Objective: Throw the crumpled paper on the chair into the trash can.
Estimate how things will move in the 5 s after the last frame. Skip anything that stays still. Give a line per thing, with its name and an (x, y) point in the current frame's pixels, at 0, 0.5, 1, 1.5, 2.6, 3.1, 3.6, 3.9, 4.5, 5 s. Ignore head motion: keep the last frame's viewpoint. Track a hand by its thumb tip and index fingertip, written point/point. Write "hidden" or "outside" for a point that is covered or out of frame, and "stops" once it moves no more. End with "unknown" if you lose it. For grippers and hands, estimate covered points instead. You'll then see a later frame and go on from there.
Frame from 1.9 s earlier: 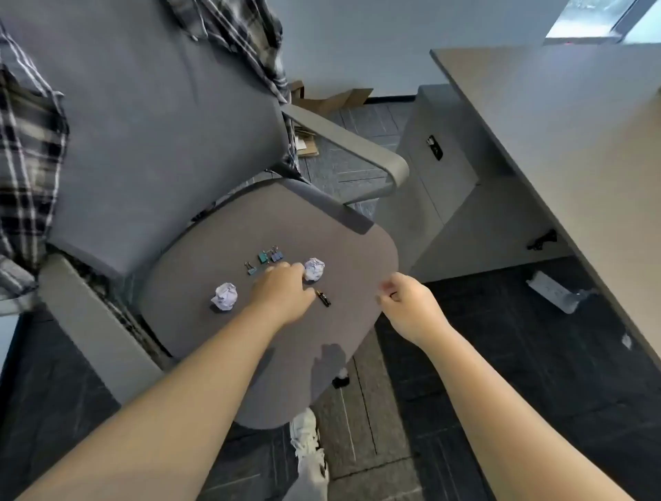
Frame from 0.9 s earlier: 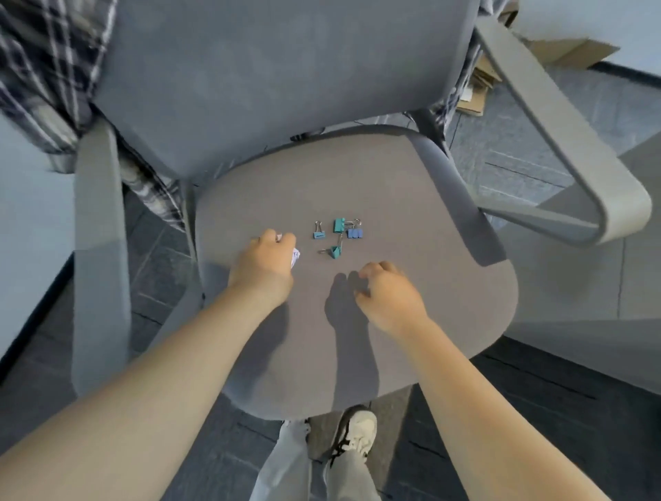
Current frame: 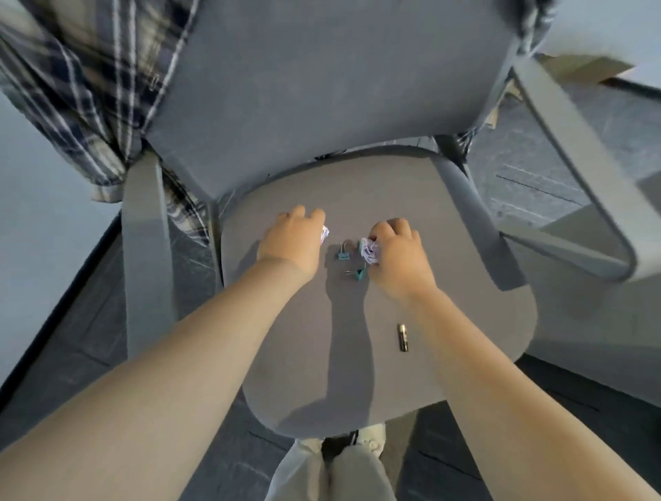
crumpled paper ball: (323, 233) (624, 419) outside outside hidden hidden hidden hidden hidden hidden
crumpled paper ball: (369, 250) outside outside outside hidden hidden hidden hidden hidden hidden
left hand: (305, 245)/(313, 221) (615, 445)/(641, 399) outside outside outside unknown
right hand: (380, 260)/(373, 233) outside outside outside outside unknown

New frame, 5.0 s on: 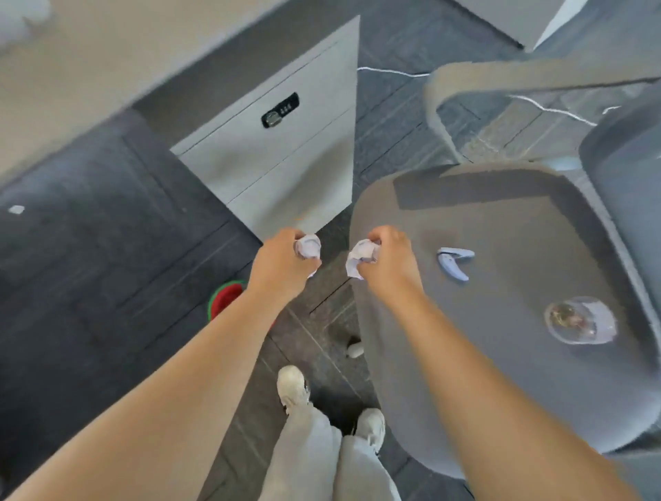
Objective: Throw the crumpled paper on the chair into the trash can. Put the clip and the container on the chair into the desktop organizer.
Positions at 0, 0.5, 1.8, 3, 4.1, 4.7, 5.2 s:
crumpled paper ball: (360, 257) (272, 310) hidden hidden hidden hidden hidden
crumpled paper ball: (308, 248) (207, 307) hidden hidden hidden hidden hidden
light blue plastic clip: (453, 261) (453, 261) (453, 261) (414, 194) outside outside outside
small clear plastic container: (579, 321) (579, 321) (579, 321) (527, 230) outside outside hidden
left hand: (316, 254)/(308, 237) (213, 309)/(201, 300) (455, 286)/(460, 260) (413, 202)/(406, 199) outside outside outside
right hand: (366, 260)/(366, 238) (274, 309)/(272, 287) (540, 327)/(546, 311) (513, 224)/(551, 175) outside outside outside

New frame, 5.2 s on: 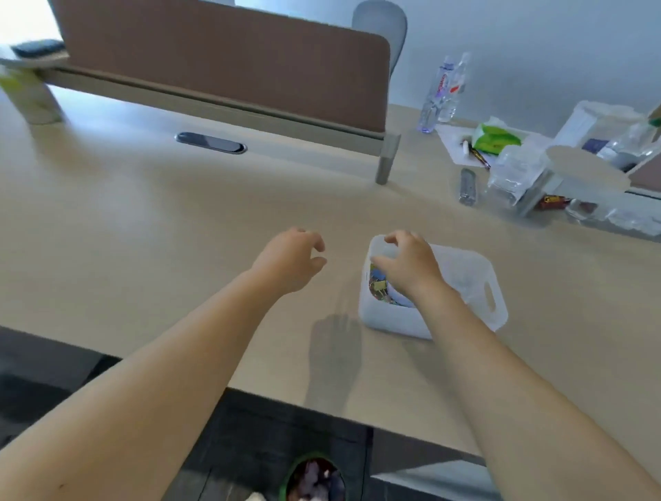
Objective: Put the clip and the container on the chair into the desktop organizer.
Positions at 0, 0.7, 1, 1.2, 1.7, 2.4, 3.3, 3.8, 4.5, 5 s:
bunch of blue and teal binder clips: hidden outside outside outside outside outside outside outside (146, 321) (378, 293)
black and gold battery: hidden hidden outside outside outside outside outside outside (245, 383) (472, 356)
left hand: (324, 254)/(320, 243) outside outside outside outside outside outside outside (123, 323)/(151, 309) (365, 293)/(377, 283)
right hand: (374, 254)/(385, 237) outside outside outside outside outside outside outside (245, 389)/(258, 380) (468, 355)/(471, 353)

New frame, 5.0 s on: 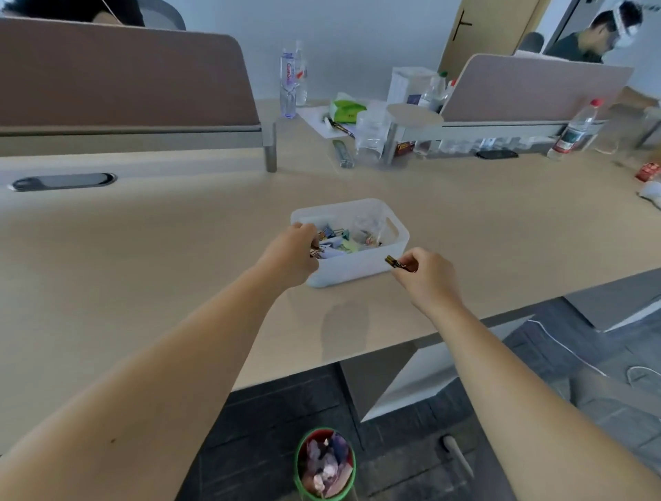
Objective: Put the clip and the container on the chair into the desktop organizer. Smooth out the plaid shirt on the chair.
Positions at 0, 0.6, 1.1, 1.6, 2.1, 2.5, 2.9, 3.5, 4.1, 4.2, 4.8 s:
black and gold battery: (398, 263) (376, 225) (345, 239) hidden hidden hidden hidden hidden hidden hidden hidden
left hand: (305, 255)/(310, 245) (336, 235)/(336, 231) (302, 211)/(300, 208) outside unknown
right hand: (395, 264)/(396, 263) (374, 225)/(374, 225) (344, 214)/(340, 212) (83, 359)/(75, 352) unknown

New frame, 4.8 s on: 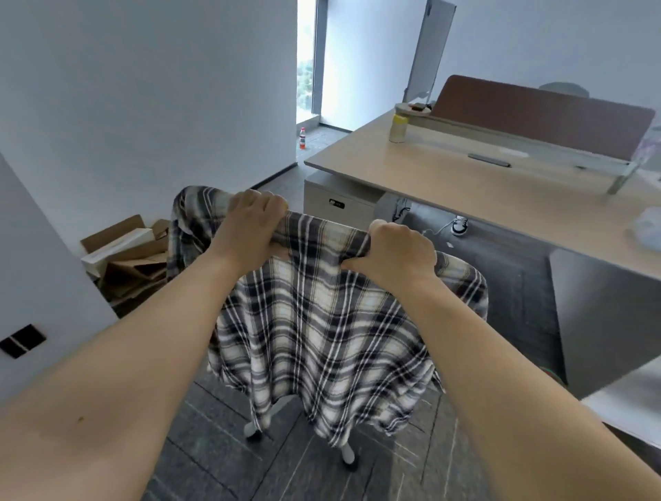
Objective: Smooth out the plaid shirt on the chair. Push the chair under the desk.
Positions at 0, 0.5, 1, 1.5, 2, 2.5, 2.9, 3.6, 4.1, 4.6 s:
gray padded office chair: (325, 325) (389, 345) (443, 339) (488, 300) (527, 254) (523, 218) (532, 213) hidden hidden hidden
plaid shirt: (320, 315) (390, 334) (442, 337) (481, 302) (516, 260) (511, 231) (518, 226) outside stops
left hand: (285, 249)/(275, 216) (371, 256)/(367, 219) (448, 270)/(445, 225) (483, 235)/(479, 200) (519, 203)/(511, 175) (529, 179)/(521, 157) (541, 178)/(532, 156) (635, 205)/(629, 199) outside outside
right hand: (335, 260)/(371, 246) (419, 279)/(461, 270) (508, 294)/(549, 273) (538, 251)/(571, 239) (563, 214)/(587, 204) (561, 189)/(583, 179) (571, 185)/(594, 174) outside outside unknown

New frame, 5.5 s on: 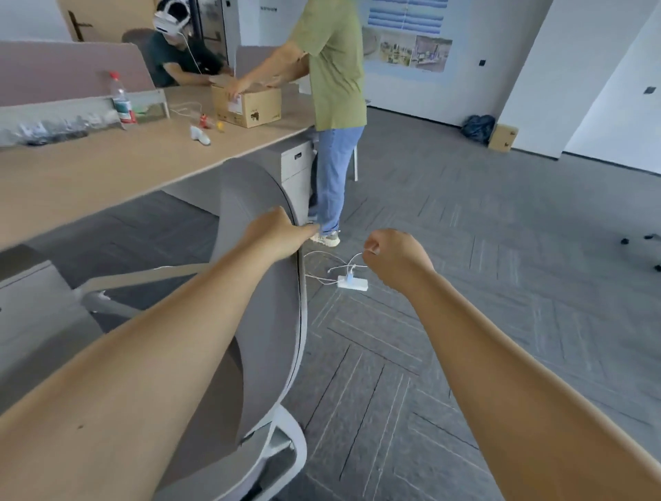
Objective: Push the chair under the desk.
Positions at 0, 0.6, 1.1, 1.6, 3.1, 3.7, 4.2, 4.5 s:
gray mesh-back office chair: (243, 331) (315, 307) (341, 335) (423, 374) (351, 244) (304, 194) (268, 165) (254, 155)
left hand: (321, 222)/(288, 226) (300, 245)/(292, 241) (346, 286)/(316, 274) (401, 337)/(366, 338) (302, 229)/(269, 211) (278, 174)/(252, 162) (249, 146)/(226, 137) (230, 139)/(206, 129)
right hand: (371, 251)/(367, 249) (314, 216)/(284, 178) (326, 244)/(313, 222) (412, 305)/(412, 268) (337, 208)/(361, 193) (300, 160)/(299, 148) (268, 134)/(265, 126) (249, 126)/(247, 120)

